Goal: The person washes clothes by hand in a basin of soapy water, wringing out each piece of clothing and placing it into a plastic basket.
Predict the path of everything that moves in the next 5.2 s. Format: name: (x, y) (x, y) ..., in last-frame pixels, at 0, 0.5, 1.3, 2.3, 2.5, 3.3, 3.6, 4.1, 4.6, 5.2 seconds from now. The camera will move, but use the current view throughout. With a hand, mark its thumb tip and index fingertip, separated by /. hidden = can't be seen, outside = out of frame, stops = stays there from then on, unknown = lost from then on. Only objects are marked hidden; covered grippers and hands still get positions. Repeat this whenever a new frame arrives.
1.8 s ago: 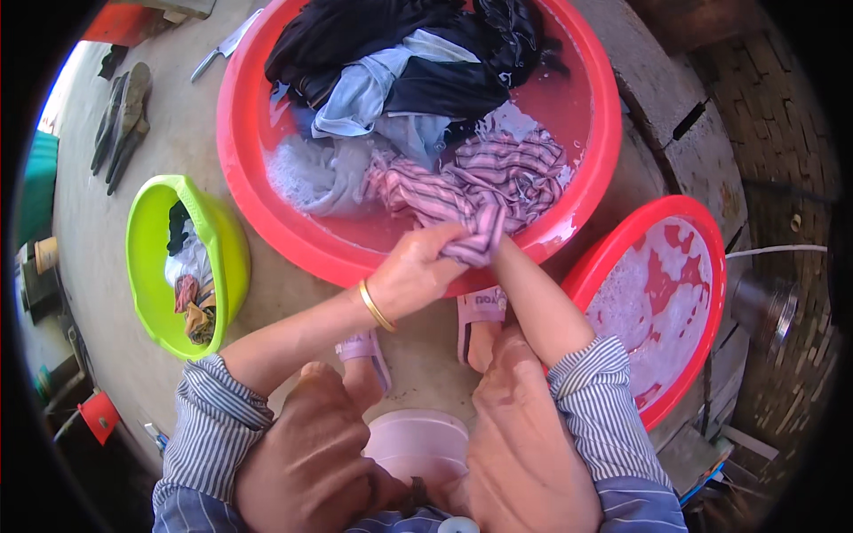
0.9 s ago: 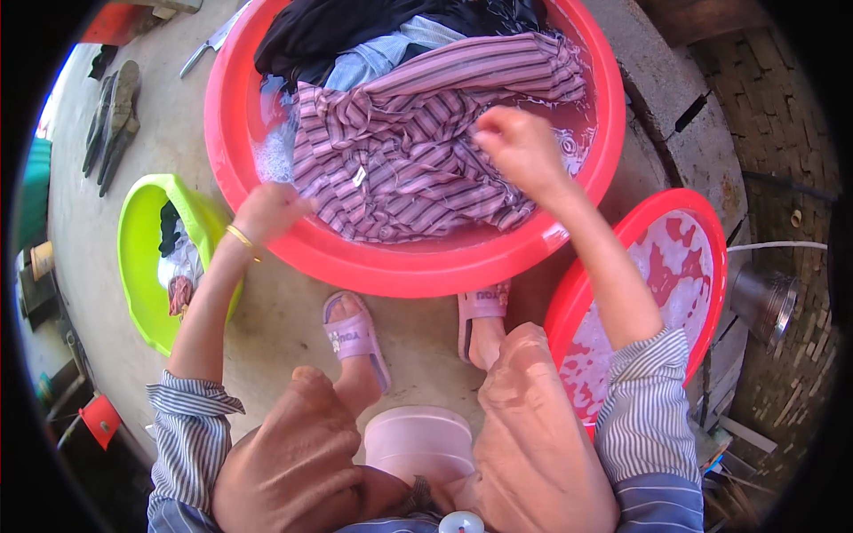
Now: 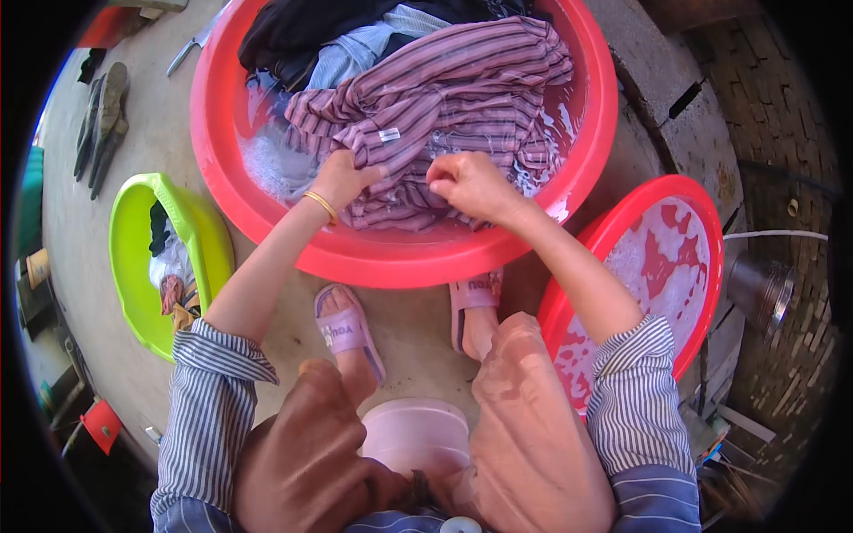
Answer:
pink striped shirt: (426, 120) (455, 129) (464, 132) (381, 153) (448, 104) (469, 131) (476, 145) (480, 131) (473, 136) (451, 135)
left hand: (385, 174)/(364, 174) (506, 234)/(508, 158) (429, 221)/(454, 186) (215, 144)/(228, 143) (191, 163)/(203, 155) (389, 186)/(415, 127) (337, 174)/(377, 137) (420, 147)/(412, 138) (430, 180)/(438, 165) (221, 10)/(247, 5)
right hand: (440, 179)/(436, 174) (398, 172)/(389, 166) (435, 199)/(420, 196) (468, 221)/(440, 185) (773, 233)/(765, 97) (468, 208)/(454, 185) (545, 272)/(516, 201) (567, 139)/(566, 126) (479, 158)/(481, 156) (716, 35)/(700, 38)

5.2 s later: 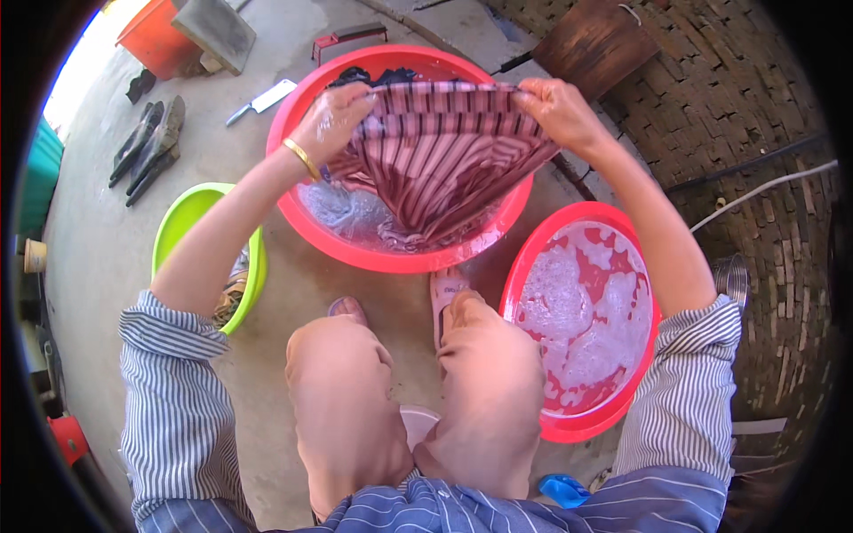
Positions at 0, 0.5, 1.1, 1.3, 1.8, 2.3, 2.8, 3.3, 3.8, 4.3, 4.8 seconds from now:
pink striped shirt: (433, 153) (468, 33) (423, 203) (420, 218) (421, 218) (425, 169) (395, 42) (415, 156) (421, 208) (432, 218) (441, 146)

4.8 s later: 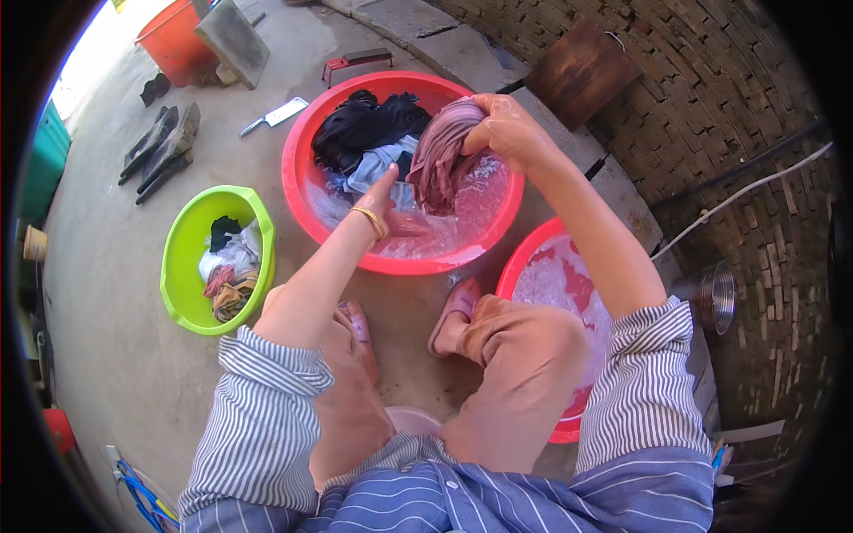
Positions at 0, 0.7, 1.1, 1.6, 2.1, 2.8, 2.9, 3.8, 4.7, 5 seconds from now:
pink striped shirt: (444, 153) (417, 148) (449, 136) (430, 174) (412, 154) (441, 187) (438, 194) (233, 275) (308, 203) (308, 203)
light grey towel: (329, 204) (329, 204) (329, 204) (329, 204) (329, 204) (329, 204) (329, 204) (329, 204) (412, 238) (441, 232)
left hand: (395, 169)/(400, 206) (391, 133)/(406, 119) (427, 130)/(445, 117) (460, 208)/(408, 150) (414, 139)/(435, 155) (471, 199)/(427, 177) (467, 202)/(416, 180) (230, 258)/(208, 223) (436, 251)/(437, 242) (422, 218)/(414, 225)
right hand: (466, 148)/(453, 121) (476, 128)/(452, 128) (460, 128)/(439, 126) (416, 138)/(421, 140) (450, 115)/(439, 119) (419, 140)/(424, 152) (422, 146)/(432, 156) (429, 190)/(431, 186) (432, 222)/(425, 222) (454, 222)/(455, 212)

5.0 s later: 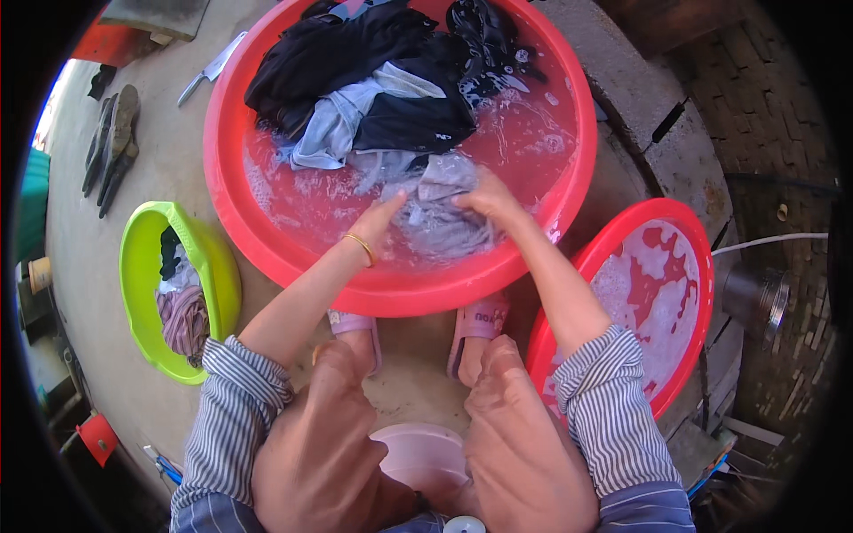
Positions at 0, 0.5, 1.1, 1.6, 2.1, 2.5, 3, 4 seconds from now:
light grey towel: (443, 207) (355, 197) (398, 191) (403, 212) (394, 215) (429, 206) (403, 221) (416, 208)
left hand: (409, 199)/(399, 203) (358, 163)/(393, 175) (309, 175)/(333, 194) (266, 213)/(248, 186) (361, 257)/(365, 207) (378, 248)/(369, 185) (386, 239)/(379, 204) (337, 209)/(374, 195)
right hand: (461, 200)/(462, 179) (329, 239)/(352, 220) (491, 189)/(468, 180) (577, 159)/(595, 149) (432, 231)/(425, 211) (458, 236)/(468, 156) (444, 219)/(436, 197) (503, 182)/(485, 143)

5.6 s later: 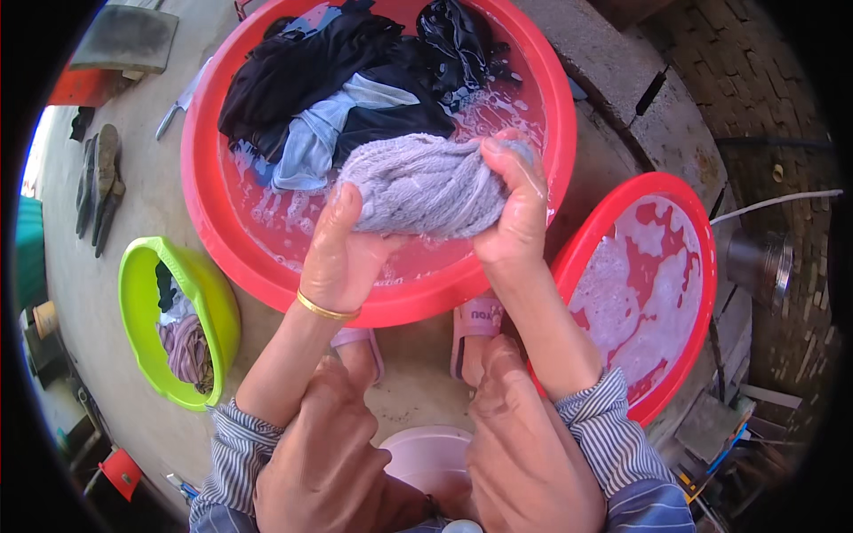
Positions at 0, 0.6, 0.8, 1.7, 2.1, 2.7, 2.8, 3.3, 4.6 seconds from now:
light grey towel: (426, 187) (425, 244) (399, 260) (128, 322) (139, 317) (155, 311) stops
navy and light blue garment: (344, 127) (344, 127) (344, 127) (345, 138) (342, 179) (303, 191) (285, 185) (264, 149) (264, 149)
black trousers: (456, 47) (456, 47) (456, 47) (456, 47) (456, 47) (448, 53) (447, 60) (409, 186) (395, 195)
left hand: (375, 202)/(380, 161) (431, 352)/(487, 335) (415, 371)/(445, 352) (171, 349)/(162, 336) (287, 191)/(288, 149) (289, 213)/(291, 210) (268, 209)/(272, 202) (378, 206)/(359, 176) (318, 176)/(341, 166)
right hand: (489, 148)/(503, 137) (373, 196)/(381, 207) (356, 241)/(376, 231) (376, 146)/(391, 112) (318, 255)/(325, 238) (447, 102)/(442, 85) (441, 116)/(440, 106) (429, 157)/(445, 129) (474, 145)/(487, 136)

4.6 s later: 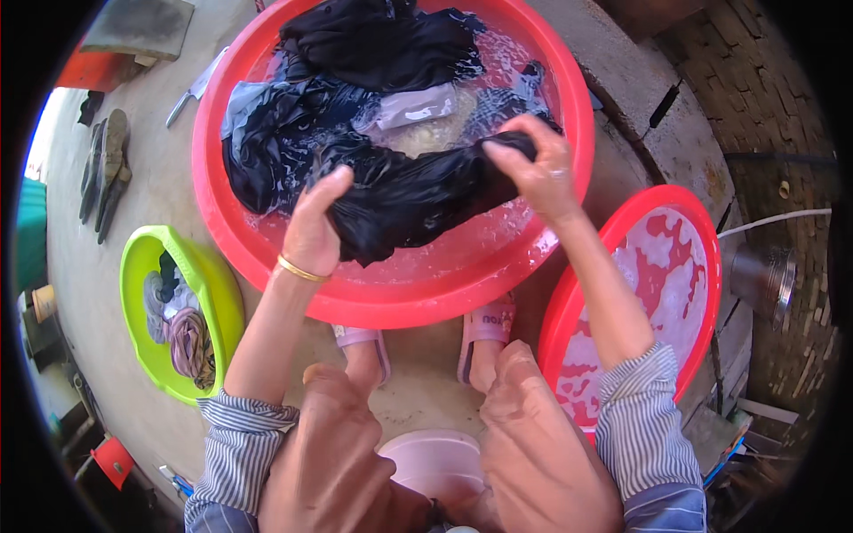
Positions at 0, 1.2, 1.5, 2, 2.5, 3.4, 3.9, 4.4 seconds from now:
black trousers: (420, 193) (427, 189) (437, 183) (447, 181) (436, 199) (437, 294) hidden hidden
left hand: (333, 173)/(356, 164) (372, 232)/(365, 200) (376, 243)/(375, 197) (377, 251)/(384, 211) (356, 203)/(375, 181) (452, 218)/(432, 190) unknown
right hand: (492, 148)/(504, 140) (464, 203)/(466, 177) (468, 212)/(456, 185) (490, 219)/(492, 198) (505, 195)/(504, 177) (428, 226)/(426, 170) unknown

